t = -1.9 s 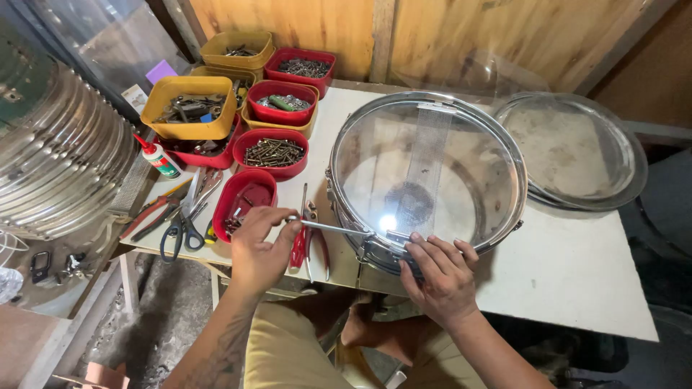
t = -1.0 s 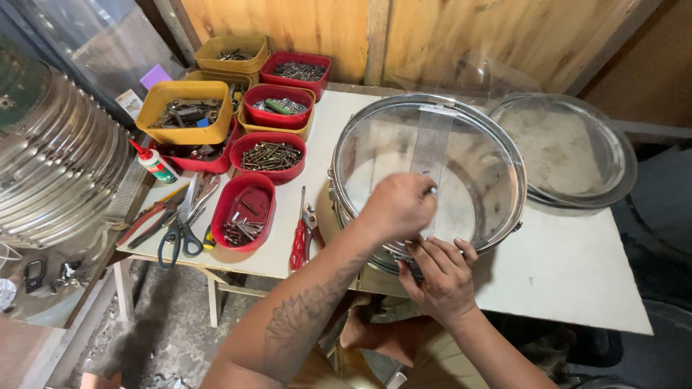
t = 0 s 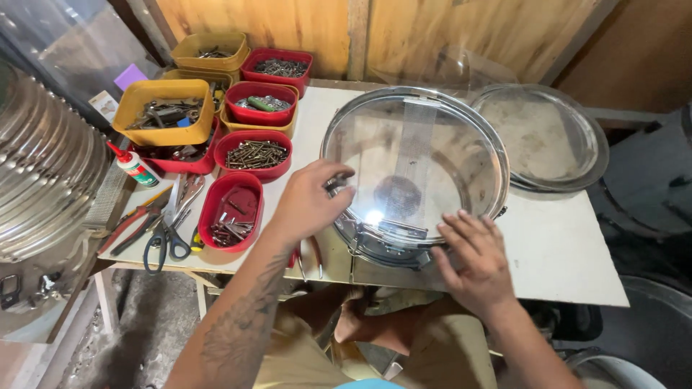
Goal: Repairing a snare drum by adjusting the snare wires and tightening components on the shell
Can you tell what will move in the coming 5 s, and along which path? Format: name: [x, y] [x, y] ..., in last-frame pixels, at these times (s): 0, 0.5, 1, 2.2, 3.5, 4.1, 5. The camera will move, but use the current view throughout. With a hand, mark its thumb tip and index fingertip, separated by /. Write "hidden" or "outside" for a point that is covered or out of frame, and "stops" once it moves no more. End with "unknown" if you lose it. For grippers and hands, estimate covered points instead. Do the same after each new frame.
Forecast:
chrome snare drum with clear head: [414, 175] [413, 175] [413, 184] [416, 186] [418, 187] stops
metal socket wrench: [336, 184] [333, 211] [352, 242] [354, 242] [374, 266] [361, 305] [371, 262]
left hand: [352, 193]/[354, 175] [344, 215]/[347, 205] [370, 239]/[368, 234] [372, 239]/[370, 233] [350, 225]/[366, 245] [359, 296]/[360, 300] [393, 254]/[388, 242]
right hand: [432, 248]/[437, 226] [437, 246]/[438, 243] [459, 267]/[432, 227] [441, 268]/[426, 243] [421, 270]/[425, 239] stops

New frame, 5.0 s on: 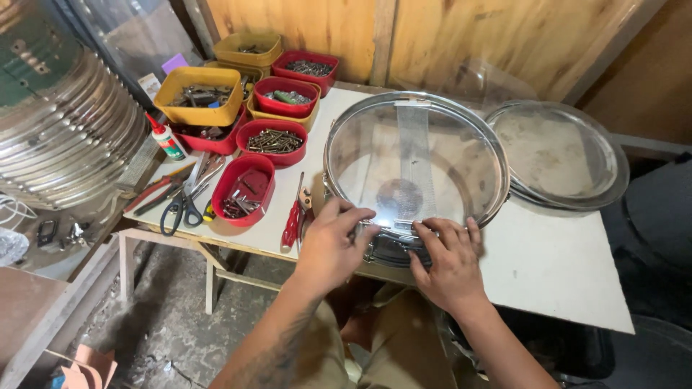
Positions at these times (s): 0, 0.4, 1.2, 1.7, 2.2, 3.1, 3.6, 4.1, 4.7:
metal socket wrench: [356, 231] [366, 227] [323, 160] [317, 158] [295, 168] [313, 155] [341, 164] [295, 175] [337, 165]
left hand: [377, 226]/[373, 215] [375, 225]/[383, 214] [324, 159]/[314, 166] [337, 152]/[318, 144] [256, 131]/[276, 127] [294, 95]/[306, 113] [419, 172]/[394, 184] [268, 180]/[258, 178] [416, 184]/[390, 181]
right hand: [412, 255]/[416, 226] [414, 254]/[417, 224] [415, 249]/[419, 225] [414, 248]/[419, 225] [414, 245]/[417, 222] [405, 248]/[417, 224] [410, 239]/[417, 223] stops

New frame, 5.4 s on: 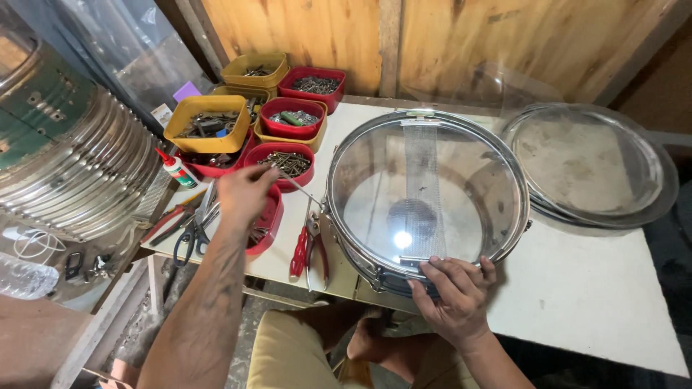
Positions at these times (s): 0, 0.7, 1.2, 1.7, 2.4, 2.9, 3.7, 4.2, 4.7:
metal socket wrench: [299, 188] [321, 232] [312, 179] [373, 188] [332, 177] [309, 183] [322, 202] [328, 197] [309, 195]
left hand: [279, 172]/[271, 168] [319, 267]/[317, 253] [300, 151]/[306, 156] [376, 190]/[390, 191] [329, 192]/[341, 181] [308, 186]/[318, 186] [316, 205]/[331, 204] [335, 204]/[336, 199] [284, 146]/[300, 154]
right hand: [410, 277]/[420, 267] [413, 277]/[422, 269] [410, 279]/[419, 269] [412, 278]/[421, 268] [409, 286]/[421, 266] [351, 246]/[351, 235] [425, 300]/[428, 274] [400, 245]/[401, 233] [400, 242]/[406, 230]

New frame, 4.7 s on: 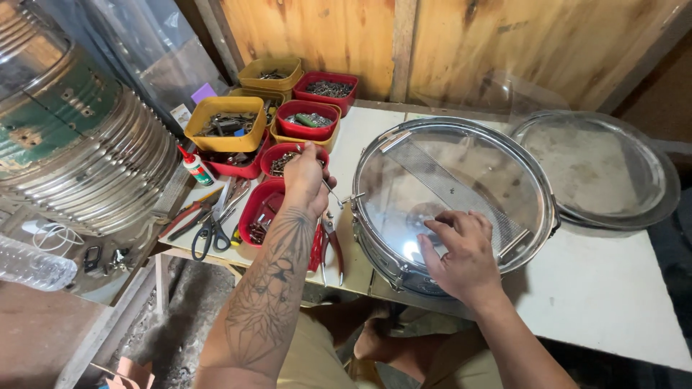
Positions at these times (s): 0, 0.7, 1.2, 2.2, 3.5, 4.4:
metal socket wrench: [330, 191] [357, 175] [376, 178] [328, 185] [321, 196] [367, 199]
left hand: [308, 144]/[323, 152] [360, 141]/[364, 152] [396, 160]/[395, 163] [310, 170]/[300, 165] [296, 188]/[289, 186] [454, 222]/[428, 219]
right hand: [421, 236]/[426, 224] [403, 263]/[413, 247] [402, 270]/[411, 257] [399, 261]/[413, 256] [399, 265]/[414, 259] [404, 267]/[419, 264]

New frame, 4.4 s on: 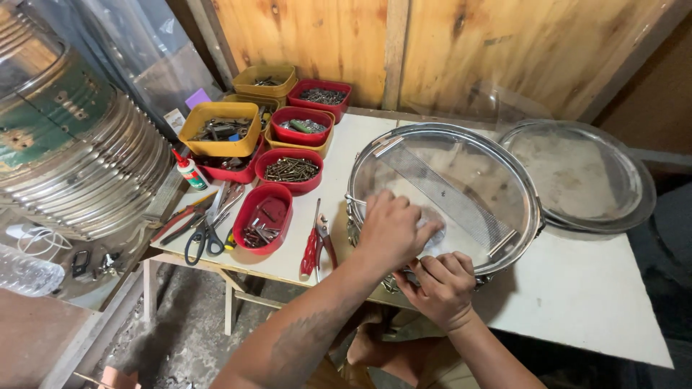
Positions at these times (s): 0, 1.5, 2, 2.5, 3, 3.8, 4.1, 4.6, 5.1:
metal socket wrench: [360, 202] [328, 203] [346, 212] [374, 259] [361, 222] [341, 228] [333, 244] [325, 238] [331, 226]
left hand: [443, 224]/[419, 222] [311, 213]/[319, 204] [331, 213]/[353, 195] [358, 252]/[366, 241] [345, 224]/[347, 217] [336, 240]/[341, 235] [325, 252]/[329, 242] [320, 245]/[325, 231] [322, 227]/[329, 224]
right hand: [396, 267]/[411, 264] [392, 264]/[406, 258] [365, 267]/[377, 244] [432, 271]/[446, 284] [497, 242]/[494, 261] [443, 230]/[455, 243] [438, 235]/[452, 243] [438, 236]/[452, 244] [427, 248]/[439, 253]

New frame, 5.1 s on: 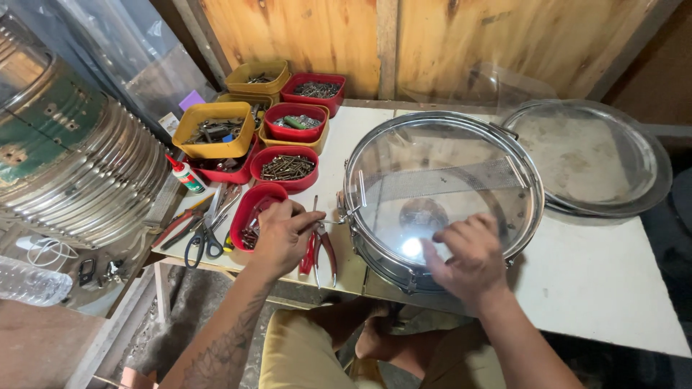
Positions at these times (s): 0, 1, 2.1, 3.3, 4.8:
metal socket wrench: [324, 221] [361, 174] [333, 191] [343, 184] [398, 181]
left hand: [316, 224]/[322, 220] [349, 179]/[361, 167] [321, 165]/[319, 159] [341, 153]/[340, 154] [409, 180]/[412, 189]
right hand: [422, 240]/[435, 245] [410, 267]/[420, 261] [411, 264]/[421, 262] stops

